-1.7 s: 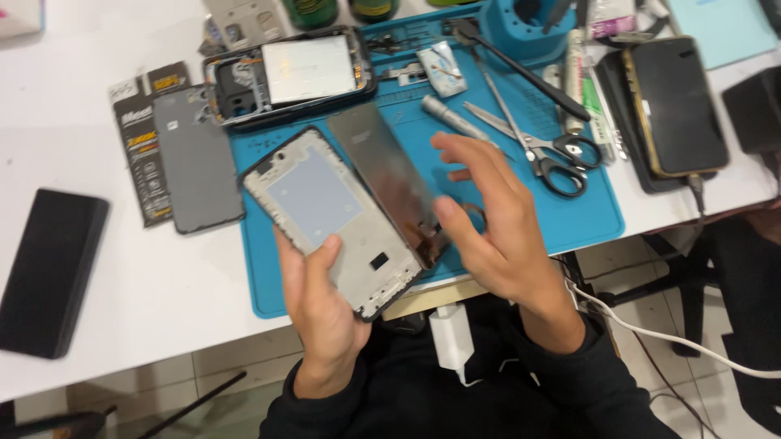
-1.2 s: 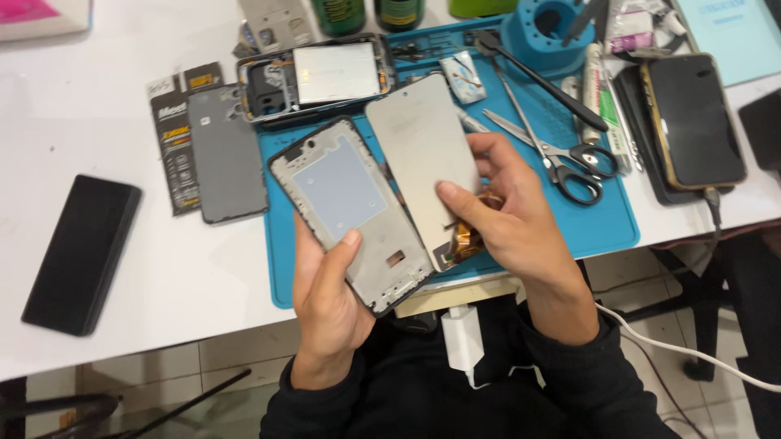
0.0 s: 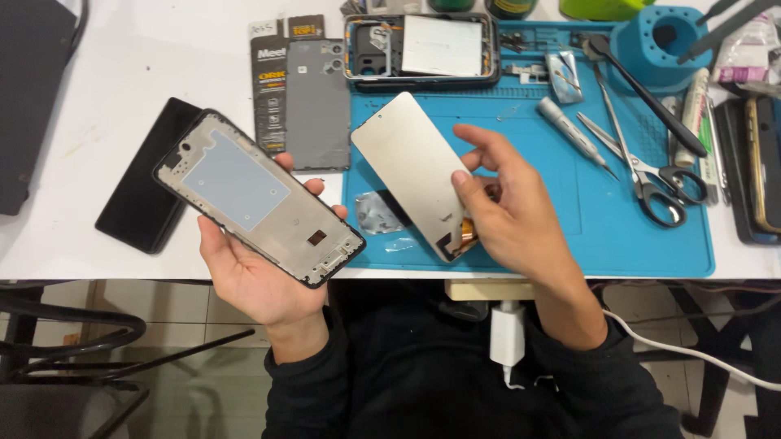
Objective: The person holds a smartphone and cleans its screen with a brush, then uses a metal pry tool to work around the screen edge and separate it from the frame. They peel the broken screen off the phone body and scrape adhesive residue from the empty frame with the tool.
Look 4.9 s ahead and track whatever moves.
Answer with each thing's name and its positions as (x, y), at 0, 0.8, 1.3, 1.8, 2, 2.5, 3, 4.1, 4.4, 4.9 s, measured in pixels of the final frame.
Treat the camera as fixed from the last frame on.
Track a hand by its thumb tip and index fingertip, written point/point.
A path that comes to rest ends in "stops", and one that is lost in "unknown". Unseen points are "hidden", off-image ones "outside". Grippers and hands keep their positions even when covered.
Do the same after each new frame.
empty phone frame with silver plate: (259, 198) (224, 203) (227, 197) (248, 194) (248, 196) (253, 195) (268, 184) (403, 188) (420, 180) (371, 185)
screen panel with orange flex cable: (417, 174) (317, 103) stops
black film patch: (379, 212) (379, 212) (379, 212) (379, 212) (389, 207) (382, 193) (323, 83) (309, 92) stops
left hand: (199, 224)/(242, 158) (171, 235)/(190, 165) (172, 229)/(195, 160) (188, 227)/(221, 150) (186, 229)/(217, 148) (190, 221)/(220, 145) (207, 212)/(246, 134) (399, 224)/(387, 140) (433, 207)/(392, 138) (348, 202)/(356, 134)
right hand: (455, 175)/(454, 133) (327, 101)/(336, 61) (369, 130)/(360, 135) (414, 185)/(407, 146) (392, 229)/(396, 184) (389, 154)/(391, 158) (327, 46)/(339, 45) (559, 151)/(577, 129) (610, 113)/(627, 98) (661, 88)/(668, 81)

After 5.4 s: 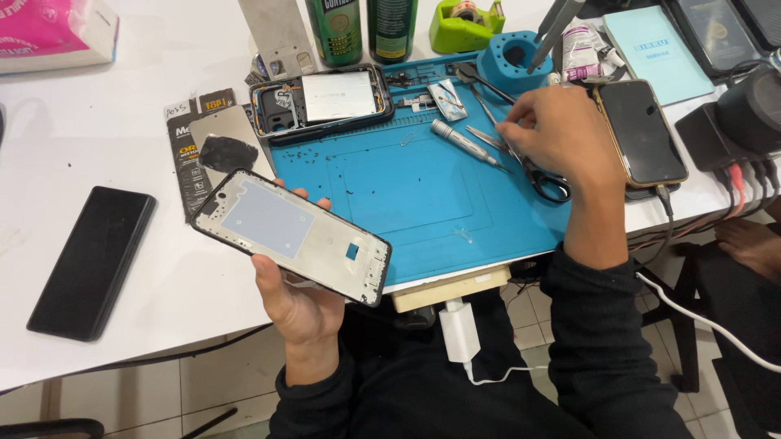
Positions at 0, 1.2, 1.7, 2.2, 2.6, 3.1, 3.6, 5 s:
empty phone frame with silver plate: (293, 237) (264, 250) (254, 242) (252, 240) (242, 246) (240, 243) (250, 241) (341, 215)
thin metal pry tool: (497, 126) (408, 172) (362, 190) (336, 189) (366, 185) (373, 134) (357, 147) (512, 93)
left hand: (253, 257)/(275, 189) (207, 278)/(229, 203) (195, 265)/(229, 192) (191, 266)/(233, 196) (179, 269)/(217, 199) (182, 271)/(211, 197) (188, 269)/(216, 195) (288, 220)/(330, 166)
right hand: (502, 138)/(513, 127) (434, 180)/(439, 170) (396, 189)/(400, 181) (364, 187)/(365, 179) (392, 188)/(393, 178) (392, 136)/(396, 131) (379, 145)/(383, 140) (516, 86)/(516, 81)

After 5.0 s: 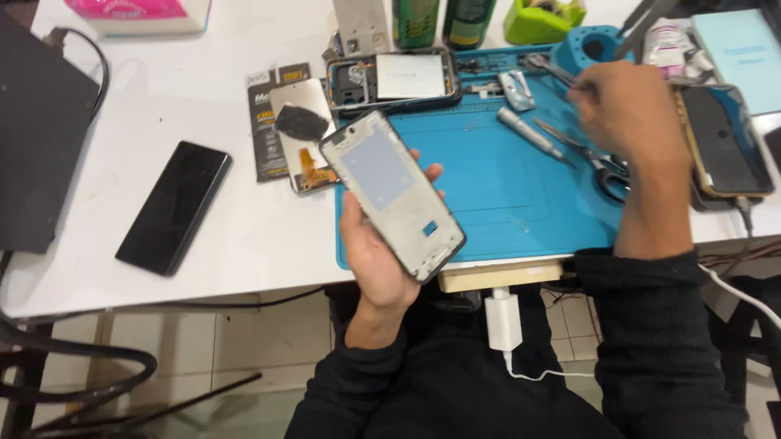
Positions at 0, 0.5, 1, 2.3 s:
empty phone frame with silver plate: (393, 195) (399, 200) (413, 212) (427, 239)
thin metal pry tool: (586, 88) (558, 138) (509, 212) (484, 233)
left hand: (344, 194)/(388, 147) (361, 209)/(402, 157) (362, 210)/(430, 170) (378, 254)/(425, 225)
right hand: (582, 87)/(582, 82) (560, 128)/(532, 141) (483, 196)/(477, 168) (454, 218)/(455, 192)

